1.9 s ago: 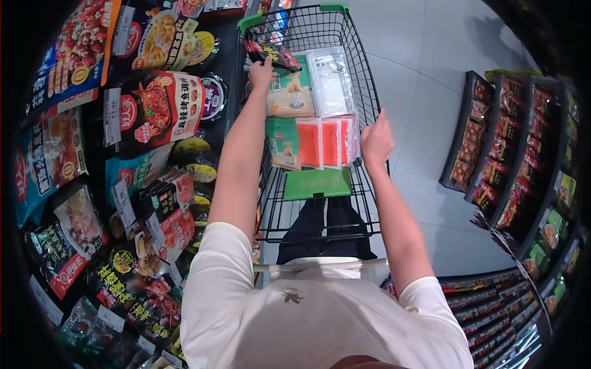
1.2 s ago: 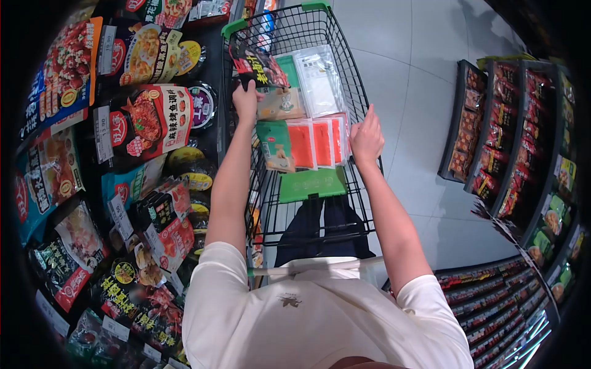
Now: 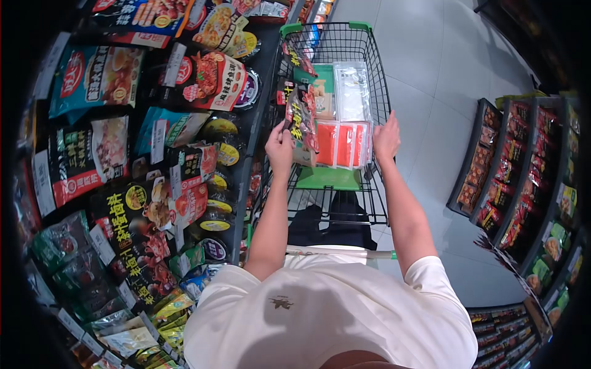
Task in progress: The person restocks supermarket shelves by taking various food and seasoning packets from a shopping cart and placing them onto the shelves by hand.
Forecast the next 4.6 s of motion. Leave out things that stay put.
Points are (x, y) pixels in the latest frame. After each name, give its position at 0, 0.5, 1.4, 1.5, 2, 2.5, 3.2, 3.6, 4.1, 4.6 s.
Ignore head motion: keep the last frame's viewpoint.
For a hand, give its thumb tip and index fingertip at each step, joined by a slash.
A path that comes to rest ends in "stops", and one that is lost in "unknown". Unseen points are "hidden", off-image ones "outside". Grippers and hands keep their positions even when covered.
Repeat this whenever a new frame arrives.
black braising sauce packet with yellow lettering: (302, 125) (245, 182) (163, 265) (159, 263) (156, 256) (154, 247) (152, 248) (142, 259) stops
left hand: (288, 131)/(286, 121) (205, 222)/(204, 208) (141, 289)/(139, 278) (139, 290)/(136, 278) (137, 279)/(133, 271) (136, 275)/(133, 268) (135, 277)/(131, 275) (170, 267)/(159, 265) (275, 207)/(274, 200) (284, 118)/(283, 121)
right hand: (382, 125)/(396, 111) (286, 175)/(273, 172) (187, 270)/(187, 268) (183, 271)/(184, 268) (172, 264)/(178, 263) (176, 262)/(178, 256) (220, 223)/(220, 214) (336, 199)/(341, 191) (330, 206)/(334, 200) (356, 191)/(357, 184)

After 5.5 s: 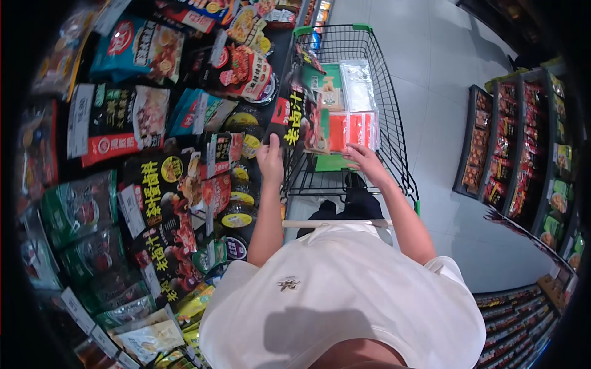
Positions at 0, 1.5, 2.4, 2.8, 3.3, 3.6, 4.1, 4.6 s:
black braising sauce packet with yellow lettering: (295, 117) (189, 243) (187, 244) (185, 238) (177, 234) (175, 232) (169, 241) (169, 241)
left hand: (270, 136)/(281, 133) (166, 278)/(160, 266) (163, 274)/(156, 268) (162, 269)/(156, 263) (157, 269)/(154, 265) (165, 267)/(160, 267) (184, 254)/(168, 260) (248, 194)/(238, 182)
right hand: (350, 149)/(346, 146) (214, 242)/(212, 239) (206, 235)/(206, 235) (214, 235)/(213, 230) (242, 217)/(241, 212) (285, 193)/(284, 188) (320, 190)/(320, 185) (341, 184)/(342, 180)

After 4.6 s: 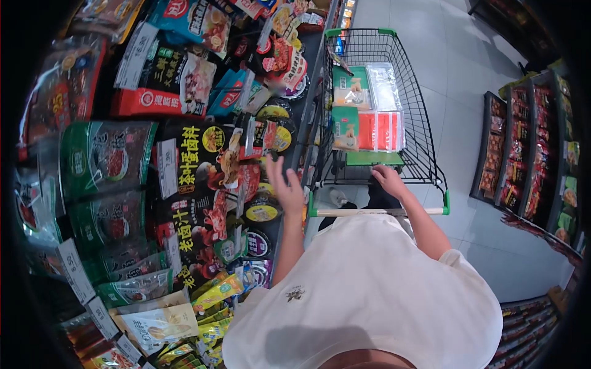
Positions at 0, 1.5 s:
left hand: (290, 170)/(281, 157) (338, 53)/(337, 56)
right hand: (375, 172)/(375, 170) (417, 93)/(424, 82)

